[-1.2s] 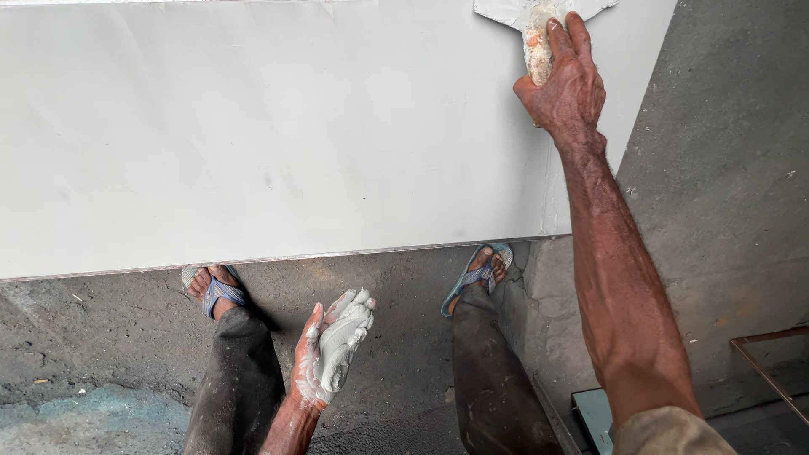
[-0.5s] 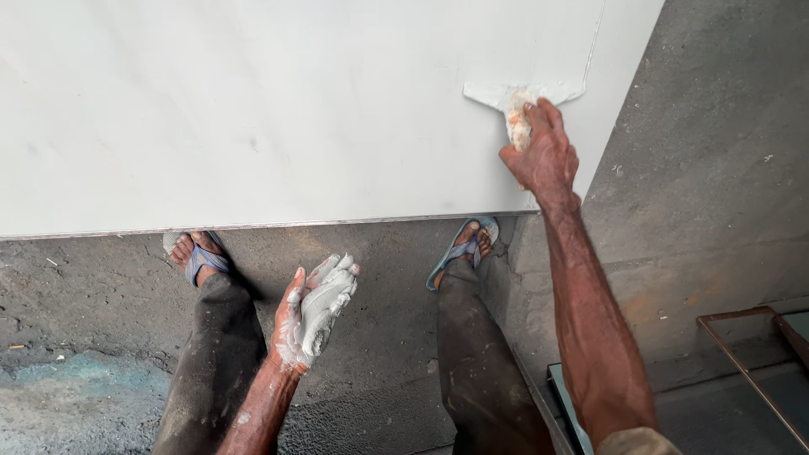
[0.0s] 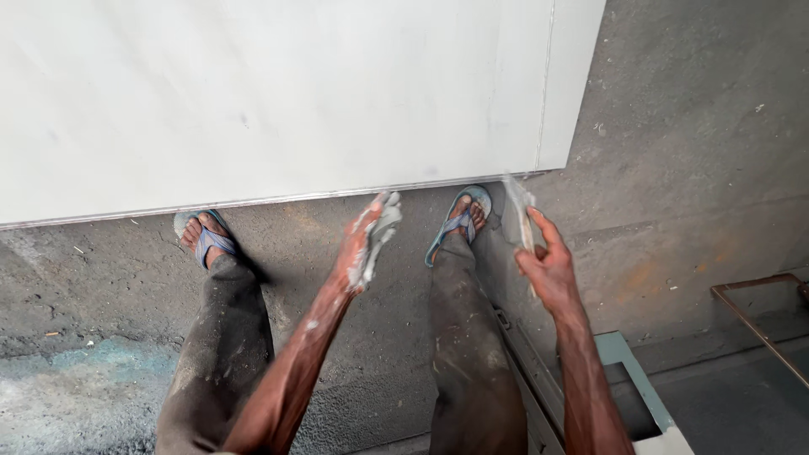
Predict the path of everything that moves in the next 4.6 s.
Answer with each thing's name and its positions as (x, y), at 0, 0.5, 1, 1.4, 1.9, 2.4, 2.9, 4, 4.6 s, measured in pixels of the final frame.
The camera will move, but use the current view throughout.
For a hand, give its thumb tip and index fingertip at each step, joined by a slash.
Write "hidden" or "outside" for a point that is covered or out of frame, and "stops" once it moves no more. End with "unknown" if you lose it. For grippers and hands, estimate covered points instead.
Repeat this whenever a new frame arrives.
putty-coated wide scraper: (522, 215) (471, 287) (538, 133) outside outside (555, 33) (531, 237) (570, 273) (467, 20)
lump of pale grey putty: (378, 240) (467, 217) (401, 231) (325, 332) (333, 333) (329, 319) (372, 300) (470, 270) (374, 301)
left hand: (375, 209)/(386, 194) (420, 189)/(485, 170) (343, 191)/(405, 169) (283, 299)/(330, 284) (287, 297)/(333, 285) (292, 287)/(338, 274) (349, 264)/(385, 252) (398, 225)/(492, 196) (327, 261)/(390, 251)
right hand: (520, 255)/(533, 214) (487, 334)/(501, 272) (532, 179)/(550, 132) (553, 31)/outside (554, 30)/outside (550, 83)/(568, 36) (535, 278)/(542, 245) (590, 317)/(548, 276) (490, 81)/(484, 20)

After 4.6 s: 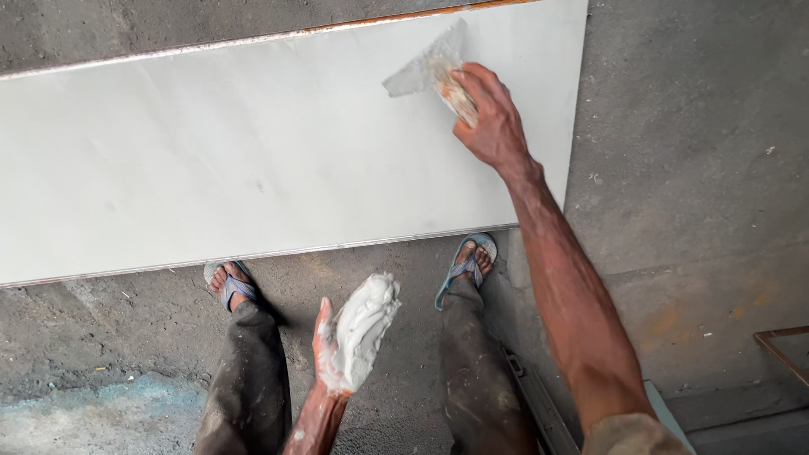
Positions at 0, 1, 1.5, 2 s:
putty-coated wide scraper: (441, 76) (571, 33) (538, 43) (540, 91)
lump of pale grey putty: (364, 329) (334, 339) (323, 341) (326, 334)
left hand: (321, 293)/(379, 281) (280, 315)/(327, 299) (280, 313)/(324, 298) (281, 309)/(323, 293)
right hand: (467, 125)/(455, 75) (555, 64)/(585, 19) (525, 60)/(556, 26) (515, 121)/(543, 93)

